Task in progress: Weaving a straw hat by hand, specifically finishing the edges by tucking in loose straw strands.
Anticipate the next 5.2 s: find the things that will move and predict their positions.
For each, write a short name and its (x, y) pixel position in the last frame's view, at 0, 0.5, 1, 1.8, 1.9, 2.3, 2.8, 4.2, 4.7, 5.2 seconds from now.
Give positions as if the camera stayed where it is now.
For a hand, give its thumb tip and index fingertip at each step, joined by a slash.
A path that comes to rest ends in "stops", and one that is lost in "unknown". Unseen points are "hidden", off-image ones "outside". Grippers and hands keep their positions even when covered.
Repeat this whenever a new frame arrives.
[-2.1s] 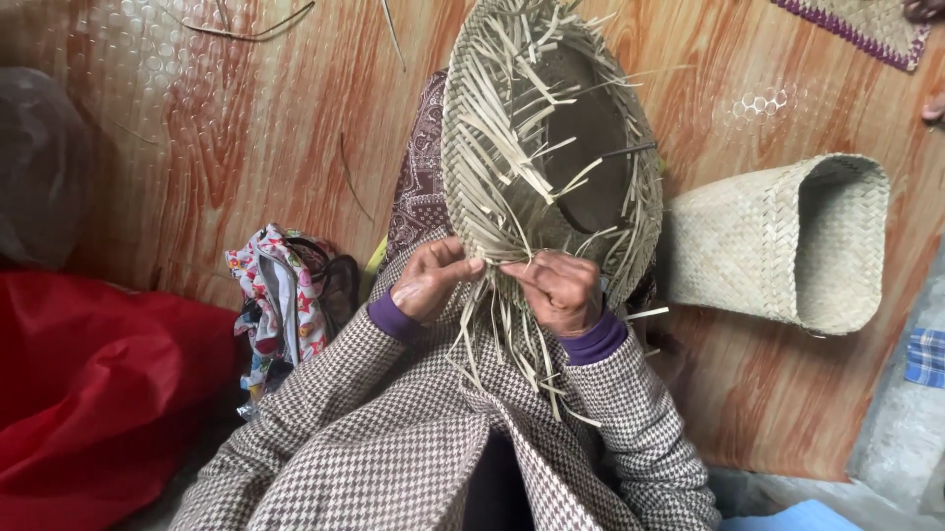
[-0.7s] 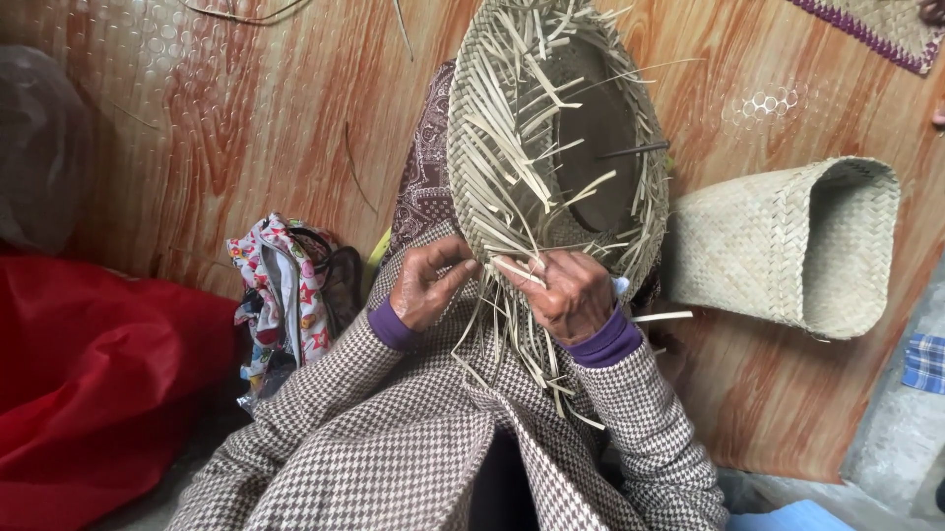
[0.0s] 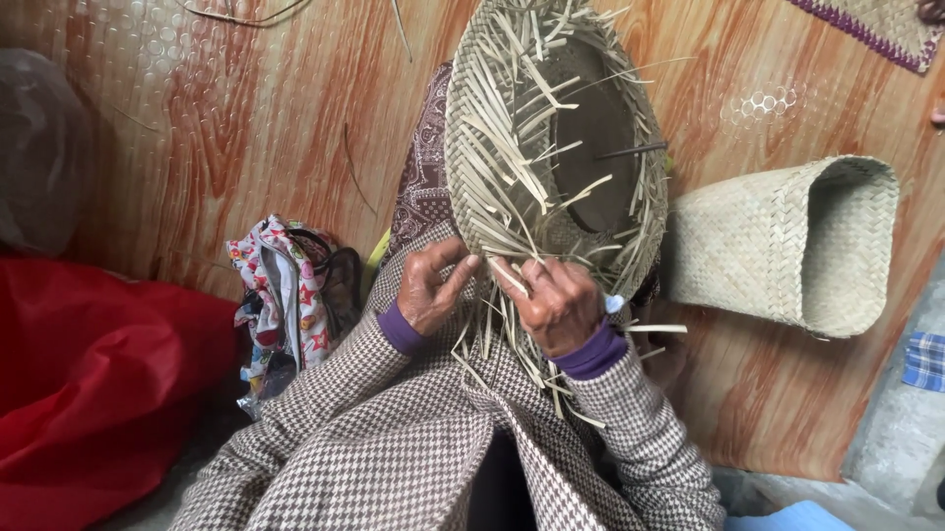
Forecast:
left hand: (479, 255)/(477, 271) (482, 259)/(478, 274) (479, 248)/(483, 262) (471, 315)/(478, 315) (469, 309)/(475, 300) (470, 286)/(464, 258) (474, 277)/(472, 267) (482, 259)/(486, 249) (476, 257)/(480, 255) (482, 246)/(472, 234)
right hand: (522, 270)/(496, 261) (512, 271)/(504, 270) (502, 259)/(500, 260) (504, 265)/(500, 262) (505, 264)/(501, 261) (503, 263)/(501, 261) (504, 262)/(500, 260) (505, 267)/(503, 266) (510, 261)/(503, 258) (530, 262)/(509, 253)

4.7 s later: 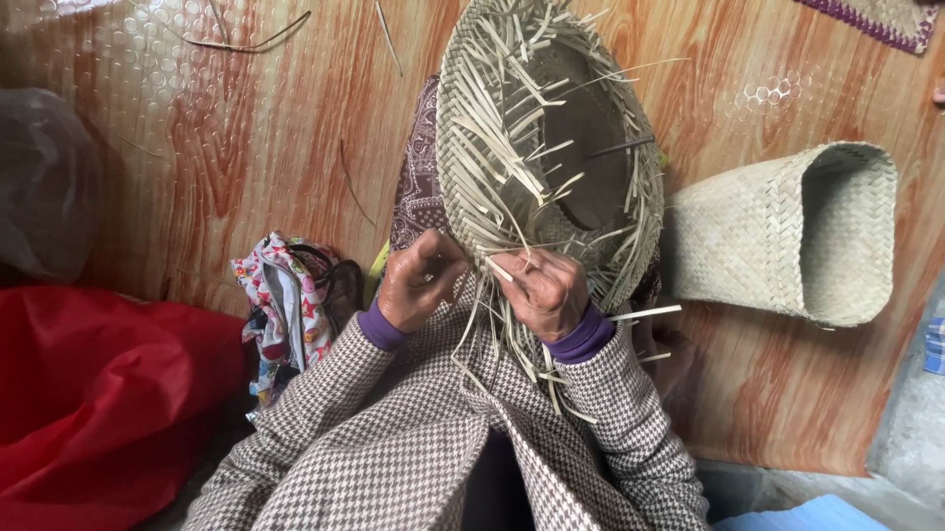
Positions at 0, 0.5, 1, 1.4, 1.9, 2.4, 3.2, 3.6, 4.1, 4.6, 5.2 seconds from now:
left hand: (466, 262)/(469, 259) (471, 250)/(462, 238) (478, 246)/(470, 268) (493, 256)/(483, 267) (478, 243)/(479, 264) (479, 244)/(485, 263) (482, 264)/(477, 268) (476, 269)/(475, 278) (472, 264)/(474, 278) (471, 263)/(472, 277) (477, 255)/(475, 276)
right hand: (501, 263)/(494, 261) (520, 264)/(498, 256) (570, 281)/(537, 275) (575, 283)/(547, 274) (540, 283)/(513, 271) (534, 277)/(512, 272) (516, 266)/(501, 266) (518, 266)/(501, 266) (510, 269)/(496, 270) (516, 266)/(494, 265) (500, 268)/(488, 268)

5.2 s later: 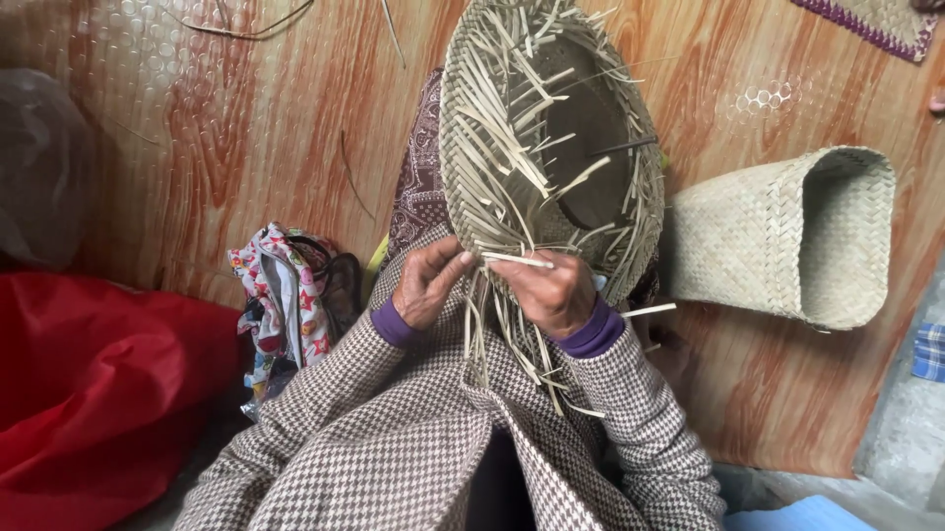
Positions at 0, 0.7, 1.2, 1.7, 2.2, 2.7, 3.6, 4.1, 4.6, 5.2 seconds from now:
left hand: (480, 253)/(477, 274) (475, 261)/(469, 275) (484, 263)/(481, 275) (462, 270)/(474, 265) (467, 314)/(469, 314) (472, 266)/(471, 262) (478, 268)/(478, 268) (475, 259)/(467, 252) (481, 254)/(465, 242) (484, 260)/(475, 266)
right hand: (502, 267)/(490, 266) (510, 270)/(496, 270) (497, 262)/(486, 260) (499, 264)/(491, 260) (504, 267)/(497, 264) (502, 267)/(495, 266) (505, 268)/(496, 267) (512, 266)/(504, 263) (526, 266)/(503, 261) (534, 275)/(504, 262)

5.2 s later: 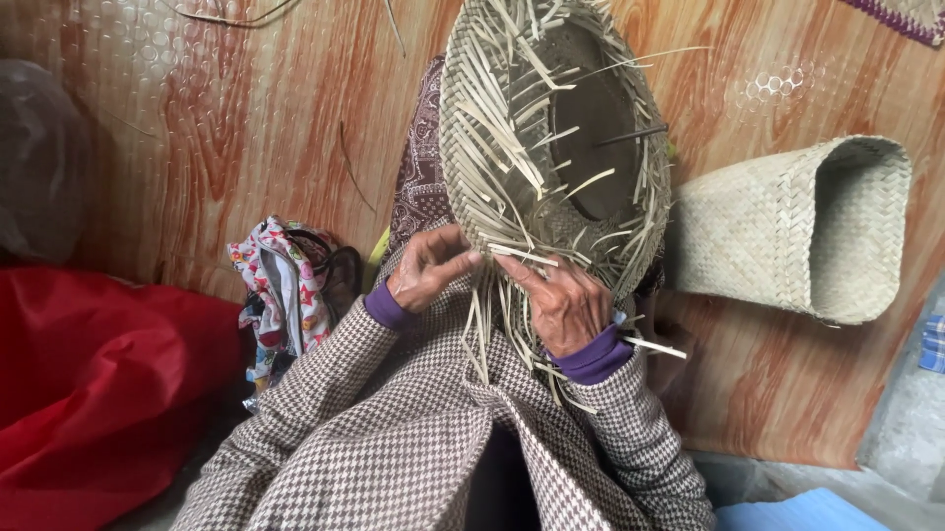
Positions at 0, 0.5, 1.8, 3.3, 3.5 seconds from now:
left hand: (483, 256)/(475, 261) (474, 239)/(473, 258) (494, 245)/(491, 219) (459, 204)/(475, 221) (460, 207)/(476, 228)
right hand: (534, 271)/(503, 259) (583, 285)/(555, 268) (504, 234)/(517, 233) (515, 250)/(510, 247) (518, 241)/(504, 236)

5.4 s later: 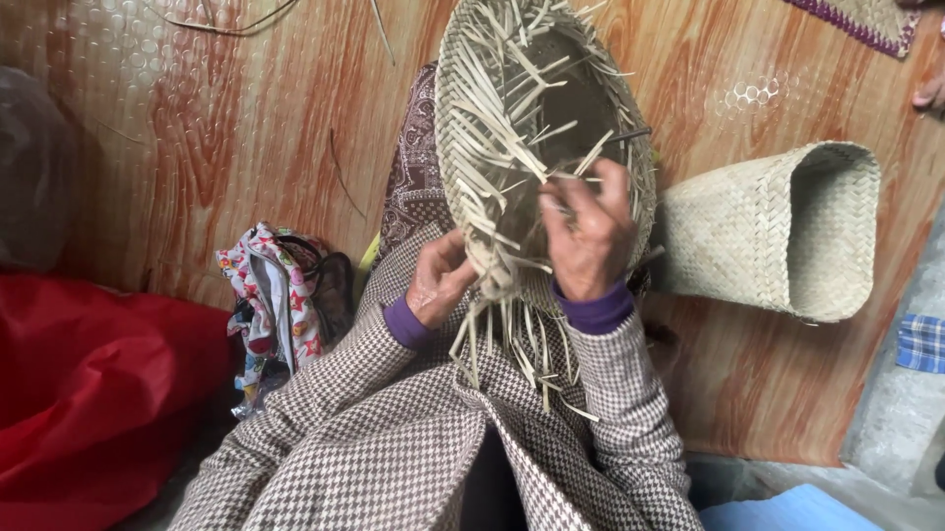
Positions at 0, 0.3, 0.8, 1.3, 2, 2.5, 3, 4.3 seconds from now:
woven straw hat with loose strands: (543, 143) (546, 151) (539, 154) (535, 147) (544, 174) (542, 168) (535, 169) (544, 162)
left hand: (492, 251)/(497, 245) (480, 245)/(488, 237) (481, 263)/(475, 276) (506, 259)/(481, 282) (446, 310)/(451, 270) (289, 235)/(289, 214) (456, 235)/(457, 222) (455, 258)/(445, 250)
right hand: (547, 192)/(554, 188) (622, 210)/(626, 204) (592, 184)/(604, 162) (575, 145)/(588, 153) (603, 183)/(600, 191) (696, 273)/(671, 266) (454, 382)/(413, 345) (496, 277)/(470, 258)

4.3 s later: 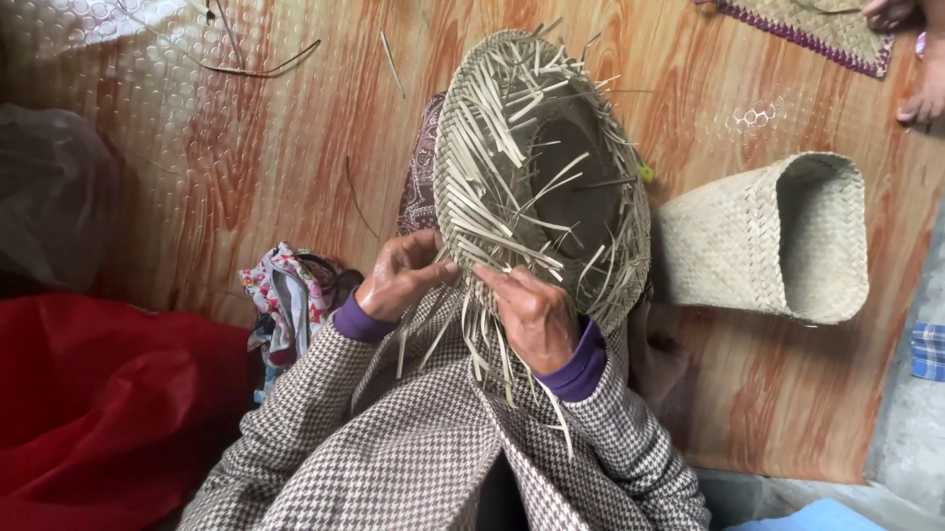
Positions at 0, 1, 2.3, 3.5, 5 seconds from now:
left hand: (461, 269)/(452, 263) (466, 255)/(459, 266) (455, 263)/(447, 249) (463, 267)/(452, 267) (449, 249)/(454, 260)
right hand: (500, 286)/(475, 269) (497, 279)/(480, 261) (494, 271)/(467, 261) (492, 284)/(467, 262) (486, 272)/(469, 260)

